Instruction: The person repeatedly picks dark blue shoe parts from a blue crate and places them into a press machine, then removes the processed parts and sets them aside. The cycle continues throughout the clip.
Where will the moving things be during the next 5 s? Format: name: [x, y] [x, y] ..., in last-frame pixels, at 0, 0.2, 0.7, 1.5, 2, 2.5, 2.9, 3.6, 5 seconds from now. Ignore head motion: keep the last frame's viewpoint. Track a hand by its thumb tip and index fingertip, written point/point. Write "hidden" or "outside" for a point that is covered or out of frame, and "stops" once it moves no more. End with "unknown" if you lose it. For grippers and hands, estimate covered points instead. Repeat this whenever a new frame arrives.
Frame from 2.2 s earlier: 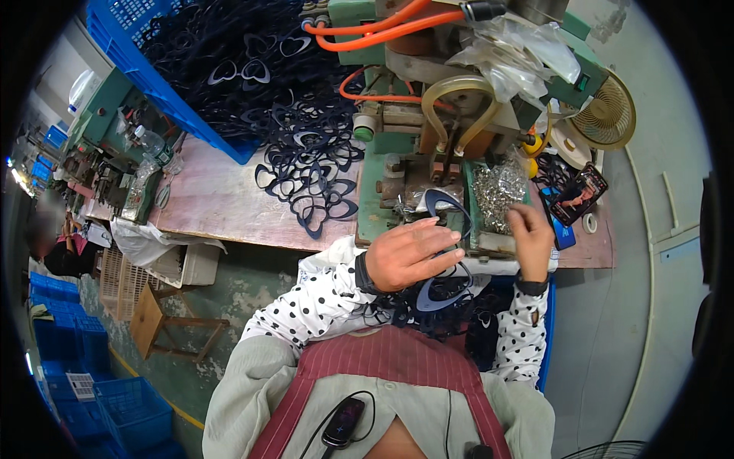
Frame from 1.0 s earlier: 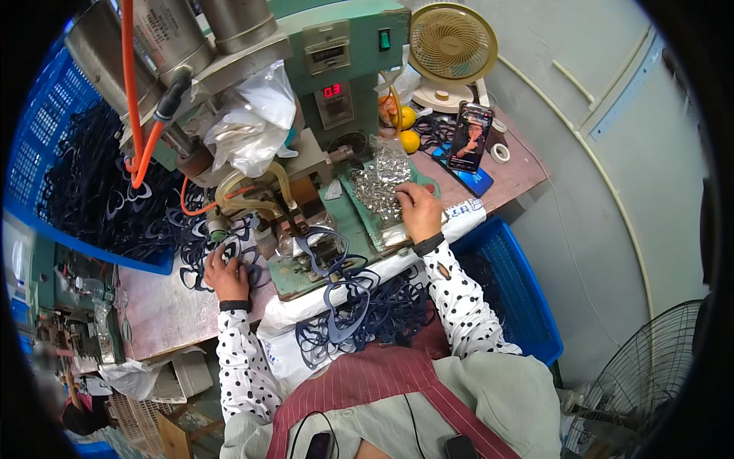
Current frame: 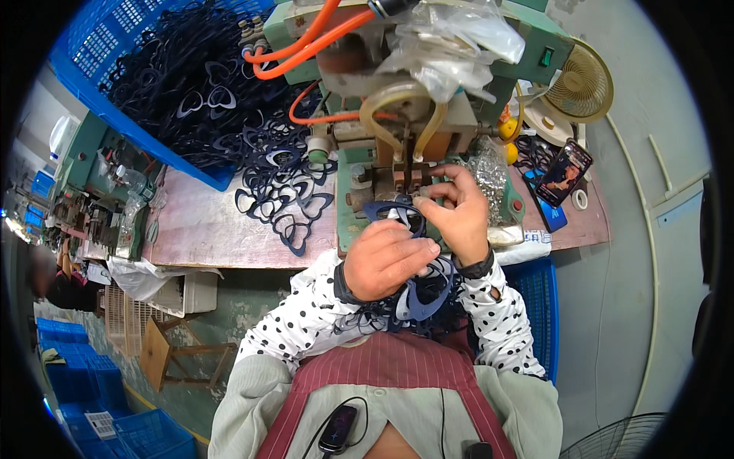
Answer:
navy heart-shaped glasses frame: [411, 252] [416, 277] [432, 256] [426, 256] [426, 256] [426, 256] hidden hidden hidden
navy heart-shaped glasses frame: hidden hidden hidden [269, 197] [270, 193] [262, 184] [319, 249] [428, 256] [418, 262]
left hand: [423, 267]/[436, 248] [421, 292]/[431, 272] [425, 272]/[443, 257] [302, 194]/[308, 184] [287, 207]/[292, 195] [247, 175]/[262, 181] [332, 266]/[333, 260] [415, 269]/[433, 264] [353, 287]/[400, 312]
right hand: [418, 199]/[432, 173] [406, 195]/[428, 166] [484, 200]/[492, 190] [492, 197]/[495, 191] [486, 195]/[487, 190] [421, 205]/[431, 183] [409, 193]/[426, 166] [497, 196]/[504, 186] [482, 194]/[482, 188]

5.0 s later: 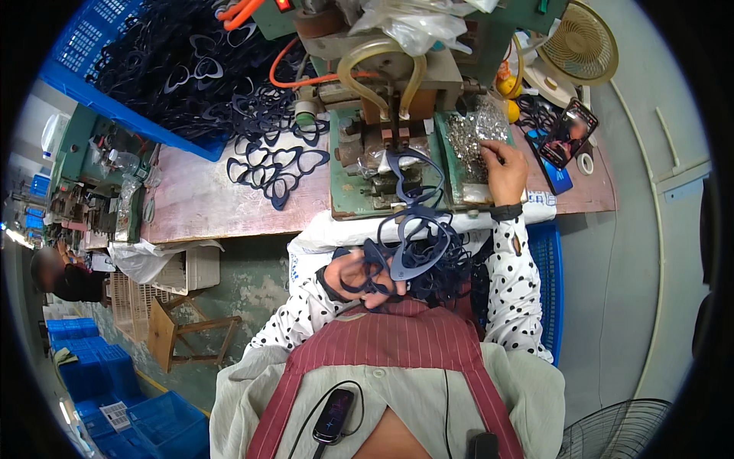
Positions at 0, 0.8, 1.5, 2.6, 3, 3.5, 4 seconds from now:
navy heart-shaped glasses frame: [373, 275] [375, 281] [343, 163] [423, 212] [417, 214] stops
navy heart-shaped glasses frame: hidden hidden [328, 204] [451, 204] [451, 202] [430, 220] [432, 226]
left hand: [348, 246]/[399, 273] [372, 276]/[384, 269] [329, 166]/[337, 154] [417, 222]/[439, 206] [372, 205]/[375, 192] [420, 251]/[429, 235] [447, 251]/[430, 219]
right hand: [483, 150]/[483, 144] [400, 145]/[424, 113] [402, 144]/[427, 116] [479, 158]/[486, 154] [475, 158]/[481, 152] [482, 151]/[483, 148] [500, 145]/[504, 141]

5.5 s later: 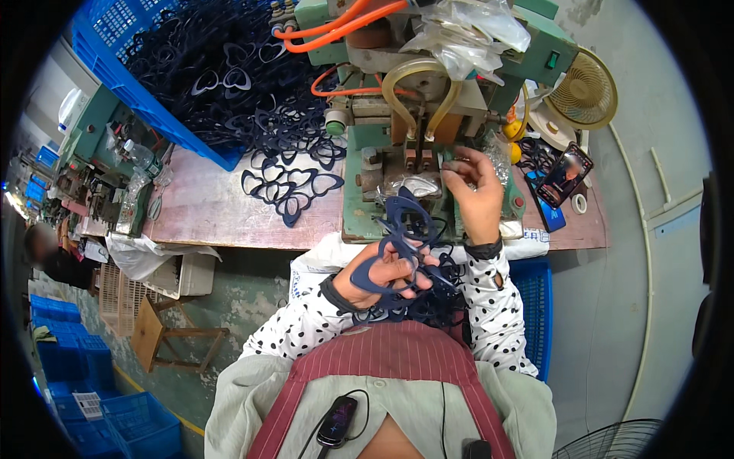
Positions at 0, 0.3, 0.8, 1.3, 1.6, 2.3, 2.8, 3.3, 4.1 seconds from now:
navy heart-shaped glasses frame: [392, 247] [392, 278] [408, 248] [425, 252] [431, 238] stops
navy heart-shaped glasses frame: [422, 262] [440, 290] [430, 276] [454, 278] [467, 259] [468, 267] [462, 254] [442, 246] hidden
left hand: [412, 264]/[423, 252] [429, 279]/[447, 258] [434, 251]/[446, 235] [432, 241]/[449, 236] [431, 222]/[457, 216] [429, 217]/[463, 217] [414, 227]/[444, 222] [288, 181]/[285, 179] [296, 180]/[292, 182]
right hand: [442, 176]/[455, 155] [474, 187]/[479, 172] [435, 265]/[441, 232] [499, 278]/[511, 253] [494, 227]/[501, 209] [505, 189]/[509, 185] [489, 191]/[492, 192] [502, 189]/[503, 185] [468, 178]/[468, 168]

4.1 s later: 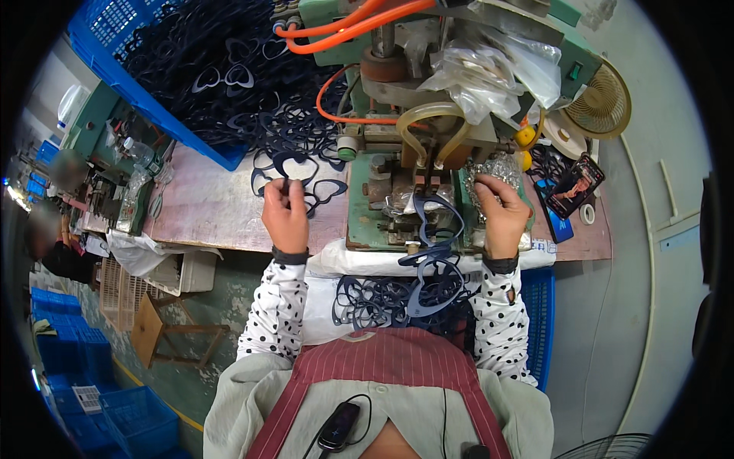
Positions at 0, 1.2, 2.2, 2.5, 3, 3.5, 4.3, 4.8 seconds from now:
navy heart-shaped glasses frame: [289, 181] [411, 258] [433, 261] [433, 261] [433, 261] [433, 261] hidden hidden
navy heart-shaped glasses frame: [264, 170] [264, 170] [264, 170] [263, 173] [276, 169] [426, 253] [437, 252] [436, 255]
left hand: [298, 185]/[294, 185] [406, 258]/[426, 246] [374, 229]/[378, 219] [279, 179]/[265, 182] [291, 173]/[284, 175] [435, 265]/[450, 246] [426, 268]/[457, 259] [374, 235]/[374, 213]
right hand: [479, 188]/[479, 177] [426, 189]/[453, 160] [510, 200]/[511, 196] [512, 201]/[514, 198] [492, 196]/[492, 188] [439, 200]/[458, 175] [501, 207]/[510, 197] [502, 201]/[505, 203]

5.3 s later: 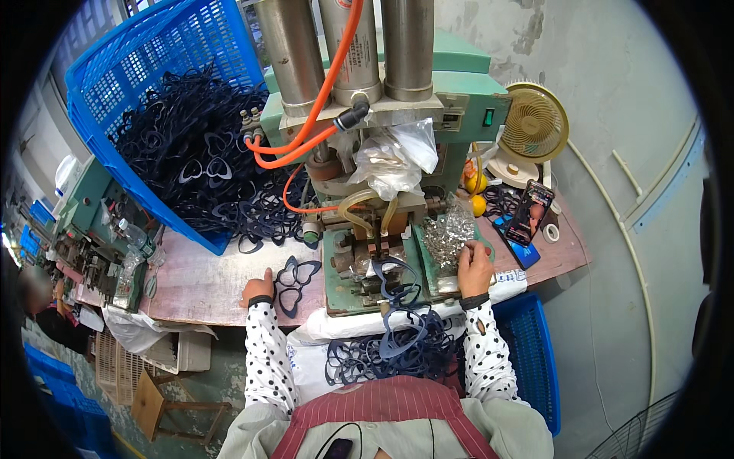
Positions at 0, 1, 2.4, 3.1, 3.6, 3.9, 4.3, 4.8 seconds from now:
navy heart-shaped glasses frame: [275, 279] [271, 259] [402, 305] [402, 305] hidden hidden hidden hidden
navy heart-shaped glasses frame: [298, 287] [298, 287] [294, 286] [347, 290] [386, 309] [390, 317] [400, 304] [398, 303]
left hand: [271, 273]/[260, 286] [272, 247]/[271, 254] [306, 290]/[299, 282] [359, 291]/[363, 280] [400, 322]/[407, 303] [394, 324]/[409, 310] [402, 318]/[418, 303] [383, 324]/[393, 302]
right hand: [465, 248]/[468, 245] [384, 255]/[400, 231] [464, 245]/[464, 240] [425, 247]/[425, 235] [388, 255]/[402, 231] [390, 252]/[404, 226] [461, 245]/[466, 235] [460, 254]/[465, 250]

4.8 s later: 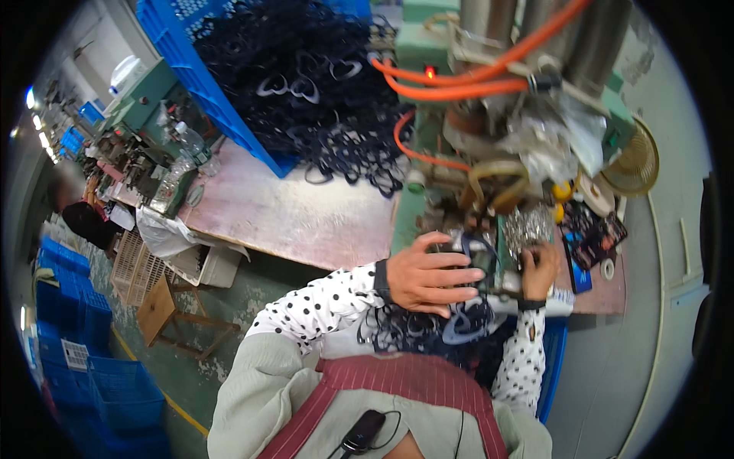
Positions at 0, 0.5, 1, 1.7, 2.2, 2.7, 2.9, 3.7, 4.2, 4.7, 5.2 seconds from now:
bunch of navy glasses frames: [327, 80] [339, 53] [354, 65] [345, 143] [348, 145] [345, 175] [359, 172] stops
navy heart-shaped glasses frame: hidden hidden hidden hidden hidden hidden [329, 213] [323, 221] [405, 184] [460, 293] [472, 288]
left hand: [448, 302]/[468, 283] [363, 74]/[352, 46] [343, 90]/[347, 67] [326, 181]/[348, 174] [400, 175]/[389, 155] [329, 230]/[351, 223] [340, 211]/[337, 203] [318, 215]/[319, 188] [415, 189]/[417, 172] [456, 295]/[475, 284] [462, 293]/[487, 283]
right hand: [526, 253]/[531, 251] [537, 261]/[543, 259] [535, 258]/[543, 252] [533, 244]/[538, 247] [538, 242]/[539, 242] [535, 245]/[537, 240] [531, 246]/[533, 242] [530, 242]/[532, 236] [475, 234]/[491, 215] [478, 228]/[501, 205] [530, 254]/[538, 247]

